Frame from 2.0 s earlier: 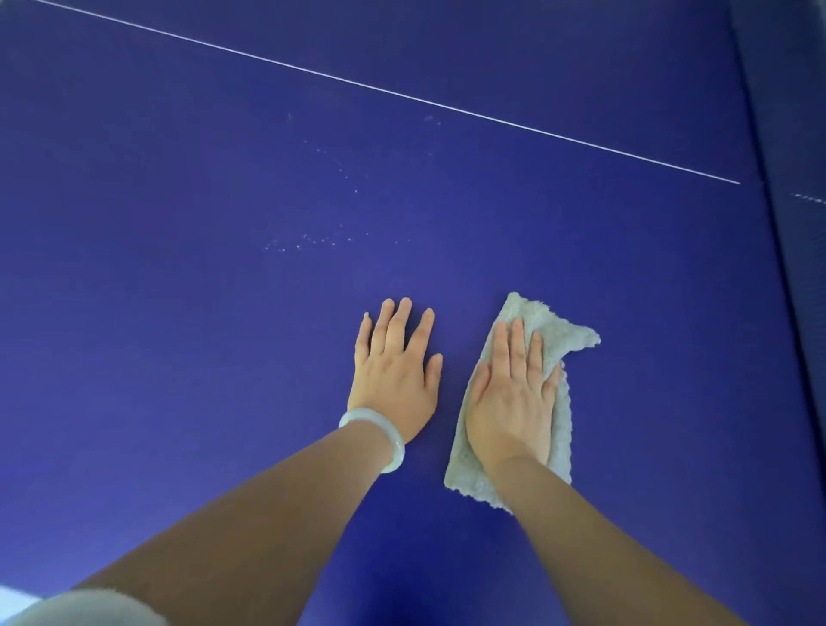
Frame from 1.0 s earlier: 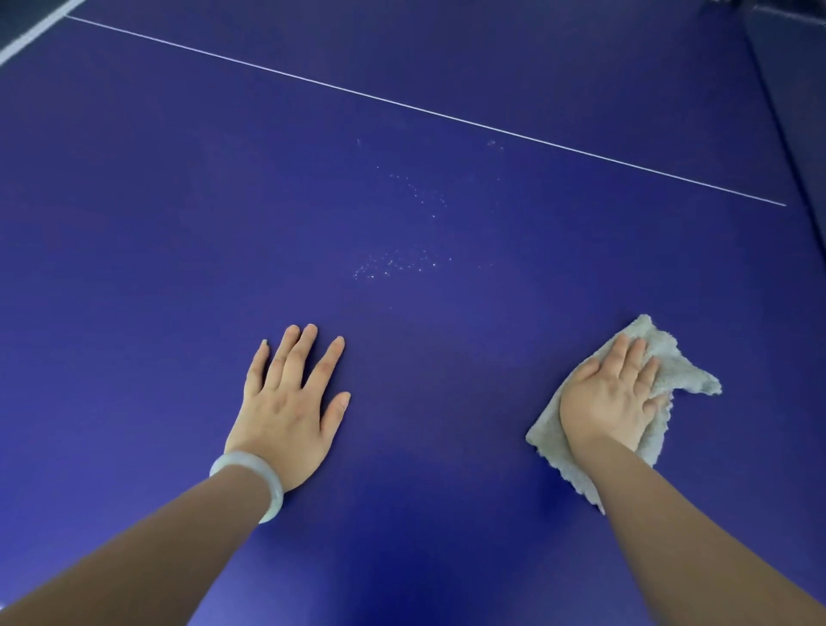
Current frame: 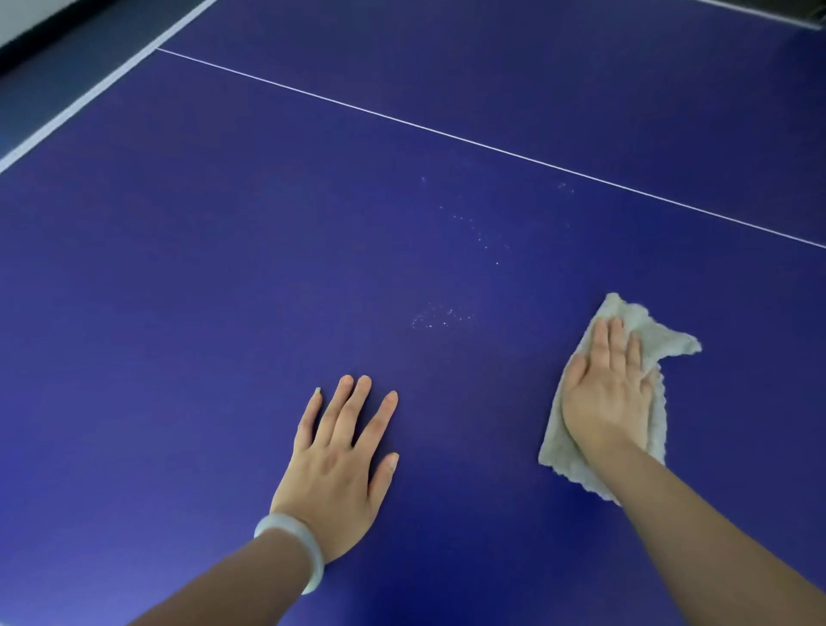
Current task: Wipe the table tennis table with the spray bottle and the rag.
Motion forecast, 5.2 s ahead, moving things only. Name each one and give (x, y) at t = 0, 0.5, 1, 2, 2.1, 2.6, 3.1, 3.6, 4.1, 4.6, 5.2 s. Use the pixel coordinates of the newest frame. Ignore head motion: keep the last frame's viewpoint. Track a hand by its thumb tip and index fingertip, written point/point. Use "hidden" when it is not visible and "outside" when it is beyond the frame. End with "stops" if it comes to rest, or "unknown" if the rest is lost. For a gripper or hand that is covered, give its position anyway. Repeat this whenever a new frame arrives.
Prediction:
light gray rag: (612, 391) (600, 332) (627, 259) (527, 193) (491, 175) (567, 242) (574, 289) (492, 378) (487, 337) (493, 309) (424, 364)
left hand: (388, 454)/(384, 401) (383, 300)/(360, 266) (381, 298)/(358, 271) (380, 297)/(358, 270) (379, 298)/(358, 270) (379, 298)/(357, 269) (379, 298)/(358, 269) (382, 298)/(361, 265) (253, 363)/(241, 327) stops
right hand: (588, 358)/(609, 323) (578, 298)/(601, 269) (605, 232)/(620, 206) (497, 177)/(494, 151) (464, 160)/(455, 136) (536, 238)/(512, 214) (542, 263)/(545, 233) (464, 347)/(485, 309) (464, 307)/(486, 273) (470, 282)/(487, 251) (400, 333)/(423, 293)

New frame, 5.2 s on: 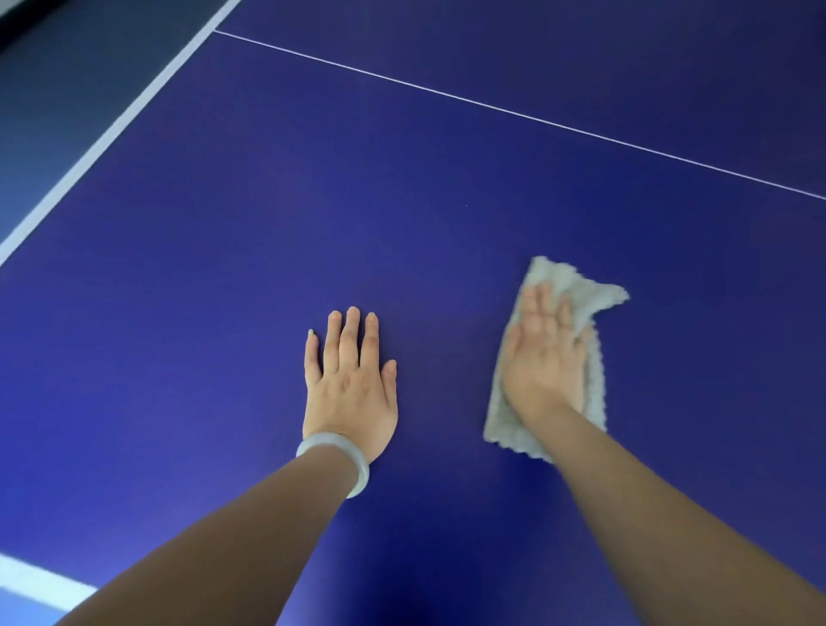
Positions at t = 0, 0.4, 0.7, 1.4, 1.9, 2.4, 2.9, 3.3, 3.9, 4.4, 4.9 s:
light gray rag: (551, 355) (504, 369) (510, 312) (512, 267) (493, 364) (473, 451) (376, 511) (363, 507) (211, 534) (180, 417) (185, 554)
left hand: (385, 361)/(363, 322) (290, 381)/(282, 344) (226, 403)/(209, 363) (225, 402)/(207, 362) (223, 404)/(203, 360) (225, 402)/(202, 359) (225, 407)/(207, 363) (52, 434)/(40, 390) (43, 434)/(44, 390) stops
right hand: (525, 325)/(542, 284) (473, 338)/(487, 296) (483, 282)/(495, 248) (476, 245)/(470, 213) (450, 361)/(421, 326) (422, 445)/(400, 395) (323, 483)/(324, 425) (332, 471)/(358, 415) (173, 542)/(134, 492) (124, 414)/(107, 372) (133, 558)/(112, 498)

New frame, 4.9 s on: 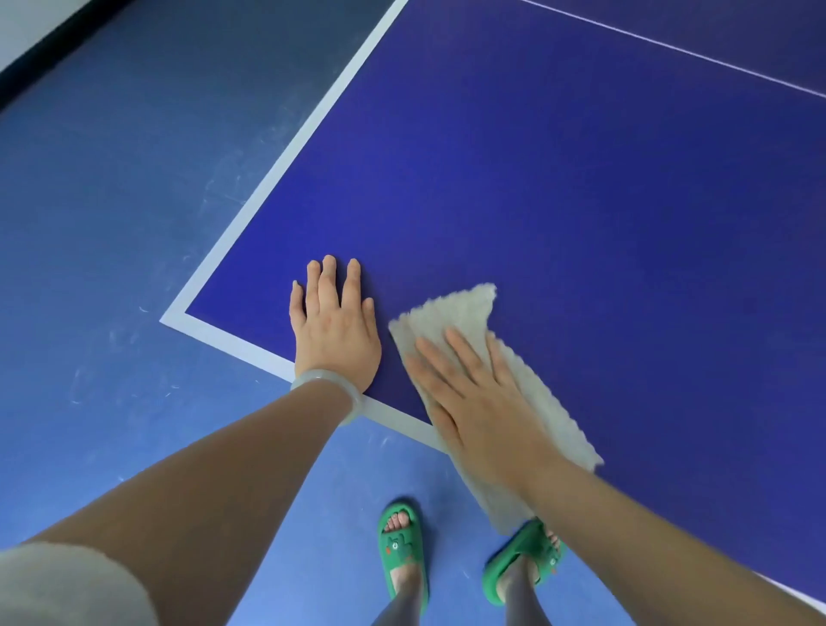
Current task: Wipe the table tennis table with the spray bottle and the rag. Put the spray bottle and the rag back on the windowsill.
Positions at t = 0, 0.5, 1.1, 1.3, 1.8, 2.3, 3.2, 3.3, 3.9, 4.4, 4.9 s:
light gray rag: (492, 403) (495, 401) (711, 498) outside outside outside outside outside hidden hidden hidden
left hand: (362, 297)/(346, 263) (367, 301)/(346, 266) (607, 459)/(569, 396) (650, 478)/(581, 383) (656, 484)/(587, 376) (639, 475)/(590, 379) outside outside unknown
right hand: (442, 403)/(422, 353) (444, 387)/(455, 336) (688, 470)/(714, 432) (780, 518)/(795, 468) (784, 539)/(793, 499) (795, 585)/(800, 585) outside outside unknown

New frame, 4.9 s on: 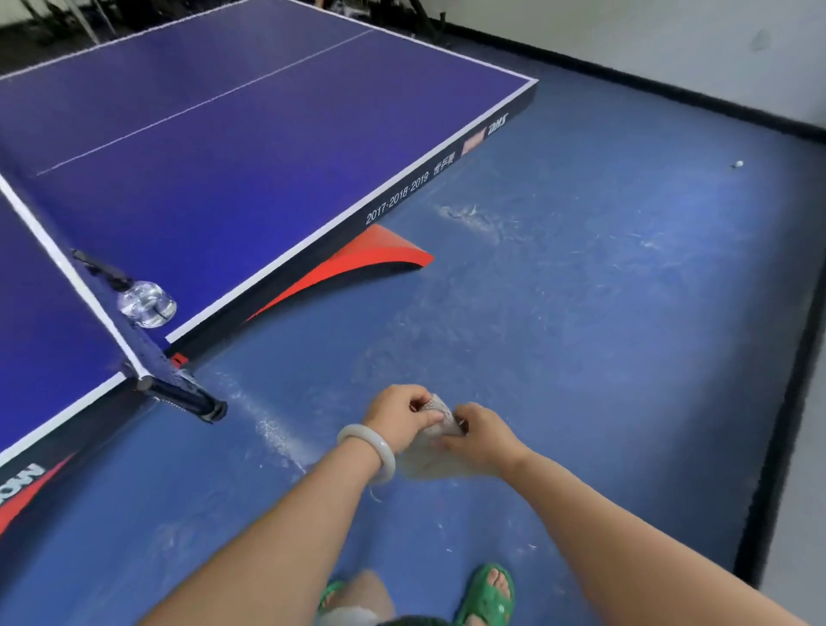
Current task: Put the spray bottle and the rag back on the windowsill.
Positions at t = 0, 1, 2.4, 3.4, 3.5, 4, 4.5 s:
light gray rag: (436, 447) (310, 294) (218, 266) (460, 193) (503, 191) (657, 189) (808, 199)
clear spray bottle with black trigger: (136, 296) (136, 296) (145, 287) (411, 184) (452, 176) (611, 150) (751, 147)
left hand: (439, 412)/(432, 410) (244, 320)/(252, 317) (136, 260)/(137, 262) (426, 171)/(418, 177) (469, 165)/(463, 169) (635, 143)/(628, 147) (775, 147)/(766, 147)
right hand: (435, 440)/(457, 442) (294, 280)/(301, 276) (195, 257)/(203, 262) (456, 175)/(458, 182) (500, 171)/(503, 181) (672, 177)/(667, 181) outside/(825, 197)

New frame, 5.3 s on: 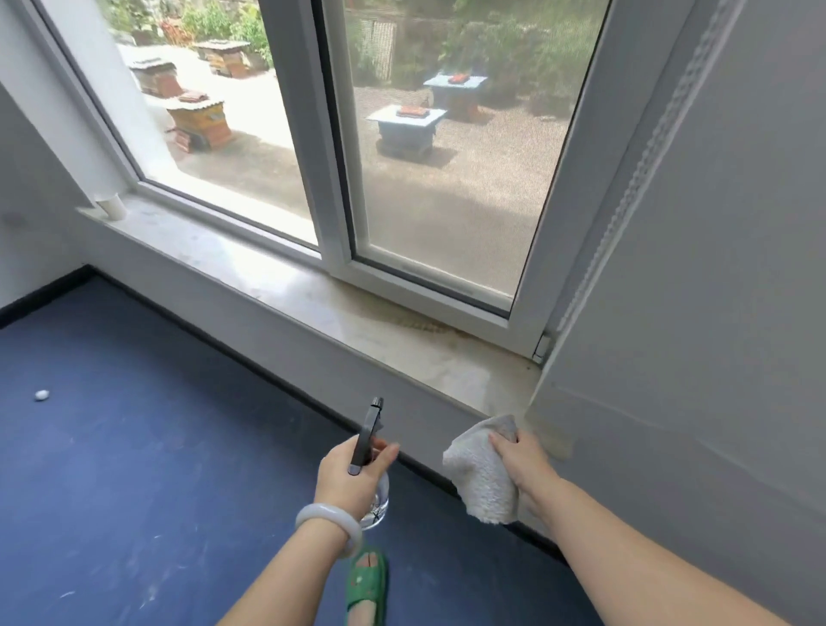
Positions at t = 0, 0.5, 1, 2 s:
light gray rag: (483, 470) (461, 375) (478, 377) (488, 383)
clear spray bottle with black trigger: (369, 465) (396, 346) (420, 341) (461, 329)
left hand: (394, 448)/(388, 457) (416, 341)/(411, 342) (439, 337)/(434, 341) (483, 328)/(475, 330)
right hand: (491, 434)/(488, 437) (475, 356)/(478, 357) (492, 382)/(494, 352) (487, 384)/(506, 361)

